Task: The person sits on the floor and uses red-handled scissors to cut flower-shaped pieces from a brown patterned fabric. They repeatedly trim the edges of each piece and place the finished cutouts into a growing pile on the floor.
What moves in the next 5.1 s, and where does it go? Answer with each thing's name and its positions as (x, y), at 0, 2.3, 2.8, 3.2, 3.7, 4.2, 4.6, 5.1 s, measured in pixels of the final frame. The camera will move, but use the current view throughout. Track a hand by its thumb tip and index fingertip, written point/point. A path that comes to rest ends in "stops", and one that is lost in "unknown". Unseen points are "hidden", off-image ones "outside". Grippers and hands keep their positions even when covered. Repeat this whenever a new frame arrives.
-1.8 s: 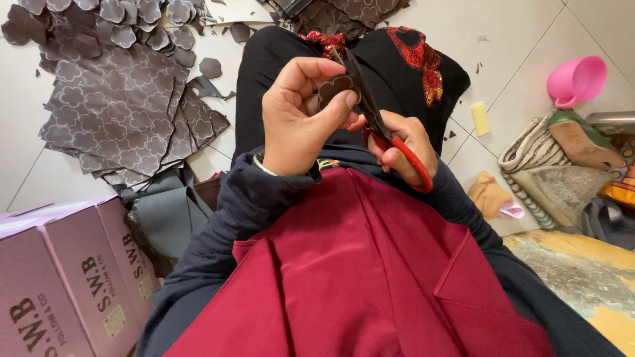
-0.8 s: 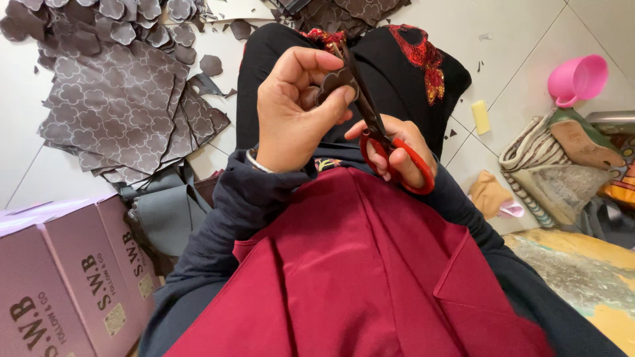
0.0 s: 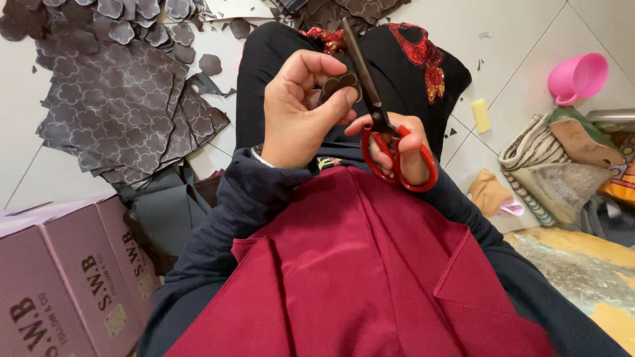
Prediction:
red-handled scissors: (380, 121) (346, 99) (346, 99) (340, 91) (343, 87) (386, 79) (474, 44) (433, 62)
brown flower-shaped cutout: (340, 88) hidden (295, 106) (295, 106) (300, 98) (282, 83) (285, 69) (184, 69)
right hand: (416, 146)/(352, 131) (88, 279)/(79, 225) (227, 286)/(206, 261) (325, 119)/(333, 101) (335, 127)/(343, 106) (414, 88)/(409, 66) (448, 118)/(430, 66) (421, 110)/(402, 68)

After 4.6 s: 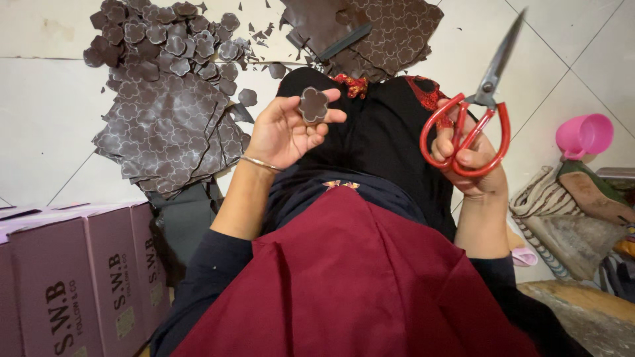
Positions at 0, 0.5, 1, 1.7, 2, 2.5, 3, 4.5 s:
red-handled scissors: (483, 97) (445, 110) (431, 123) (408, 127) (408, 129) (440, 104) (493, 113) (471, 104)
brown flower-shaped cutout: (314, 104) (224, 99) hidden hidden hidden hidden hidden hidden
brown flower-patterned fabric sheet: (322, 22) (322, 22) (322, 22) outside outside (376, 85) (394, 93) (358, 107)
left hand: (294, 93)/(336, 90) (206, 80)/(226, 81) (277, 42)/(264, 18) (344, 69)/(327, 35) (329, 25)/(308, 8) (343, 124)/(355, 75) (332, 131)/(349, 87) (249, 117)/(292, 94)
right hand: (459, 160)/(443, 113) (433, 152)/(417, 114) (418, 148)/(398, 120) (394, 157)/(376, 135) (394, 154)/(377, 132) (423, 113)/(409, 107) (421, 131)/(456, 92) (405, 130)/(432, 94)

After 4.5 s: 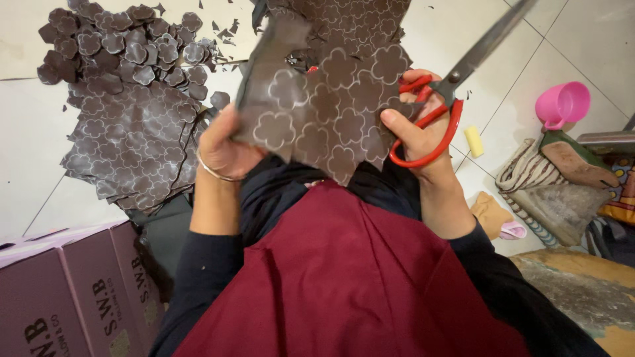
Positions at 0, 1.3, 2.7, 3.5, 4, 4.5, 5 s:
red-handled scissors: (449, 86) (384, 144) (372, 151) (373, 152) (374, 153) (382, 152) (392, 154)
brown flower-patterned fabric sheet: (327, 107) (265, 70) (298, 80) (304, 86) (308, 83) (319, 83) (334, 80)
left hand: (222, 123)/(265, 93) (319, 106)/(323, 94) (335, 129)/(336, 127) (348, 136)/(351, 135) (348, 137)/(345, 132) (349, 139)/(344, 125) (347, 150)/(345, 118)
right hand: (386, 118)/(409, 78) (378, 189)/(393, 137) (378, 184)/(359, 165) (393, 188)/(364, 167) (397, 186)/(376, 174) (401, 185)/(390, 174) (422, 183)/(408, 174)

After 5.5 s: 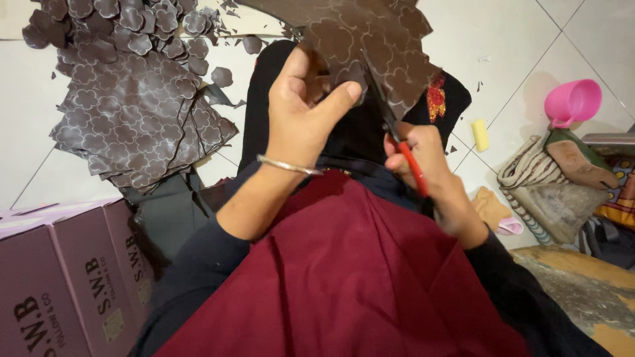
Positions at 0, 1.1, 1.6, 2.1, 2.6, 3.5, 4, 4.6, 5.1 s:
red-handled scissors: (391, 127) (385, 151) (385, 150) (383, 148) (382, 141) (404, 158) (401, 158) (390, 155) (379, 146)
brown flower-patterned fabric sheet: (365, 48) (366, 56) (370, 58) (377, 57) (378, 48) (356, 70) (364, 67) (358, 65) (368, 67)
left hand: (354, 93)/(340, 48) (358, 110)/(356, 75) (365, 114)/(362, 78) (366, 116)/(362, 81) (362, 88)/(334, 52) (340, 92)/(349, 36) (336, 101)/(360, 46) (349, 73)/(334, 26) (347, 74)/(339, 41)
right hand: (393, 169)/(399, 157) (415, 180)/(389, 176) (415, 177)/(382, 160) (406, 177)/(374, 151) (402, 173)/(371, 169) (444, 179)/(400, 188) (445, 174)/(393, 195) (423, 170)/(371, 189) (417, 165)/(357, 175)

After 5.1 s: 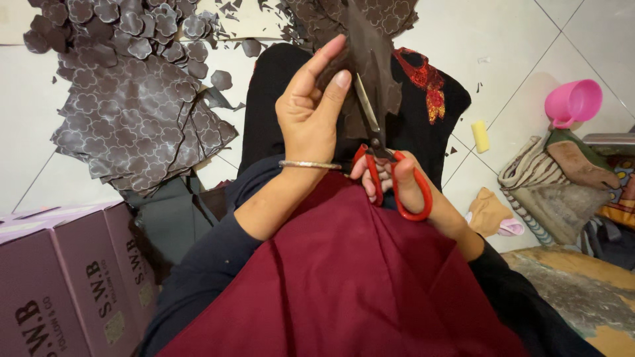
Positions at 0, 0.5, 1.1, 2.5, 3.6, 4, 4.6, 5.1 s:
red-handled scissors: (379, 148) (377, 144) (380, 145) (407, 161) (399, 158) (398, 158) (390, 154) (393, 154)
brown flower-patterned fabric sheet: (367, 69) (371, 68) (370, 74) (328, 77) (350, 96) (350, 101) (358, 96) (364, 91)
left hand: (346, 77)/(337, 44) (337, 76)/(330, 50) (349, 84)/(336, 55) (319, 69)/(299, 45) (332, 79)/(335, 56) (339, 82)/(342, 60) (345, 85)/(341, 60) (352, 93)/(349, 62)
right hand: (416, 167)/(357, 176) (402, 164)/(367, 174) (402, 173)/(378, 175) (444, 181)/(398, 177) (438, 174)/(399, 195) (440, 175)/(396, 196) (423, 179)/(388, 183) (425, 183)/(393, 181)

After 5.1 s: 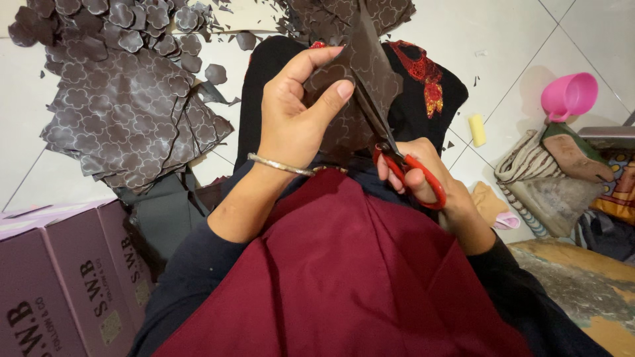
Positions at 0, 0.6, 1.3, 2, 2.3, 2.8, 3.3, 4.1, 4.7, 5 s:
red-handled scissors: (391, 149) (383, 127) (382, 118) (381, 121) (380, 121) (381, 126) (383, 126) (388, 126) (398, 117) (392, 118)
brown flower-patterned fabric sheet: (361, 84) (357, 73) (352, 76) (356, 78) (356, 79) (356, 82) (355, 84) (350, 93) (355, 80) (364, 81)
left hand: (349, 87)/(346, 55) (348, 69)/(347, 37) (343, 61)/(345, 27) (350, 66)/(353, 29) (350, 67)/(352, 29) (353, 76)/(360, 44) (353, 79)/(363, 50) (350, 85)/(360, 59) (348, 82)/(358, 56) (359, 87)/(357, 72)
right hand: (423, 178)/(391, 176) (408, 160)/(387, 156) (408, 141)/(388, 147) (413, 142)/(382, 153) (408, 145)/(384, 154) (413, 145)/(381, 157) (419, 146)/(384, 159) (423, 143)/(393, 160) (426, 147)/(388, 148) (420, 154)/(375, 143)

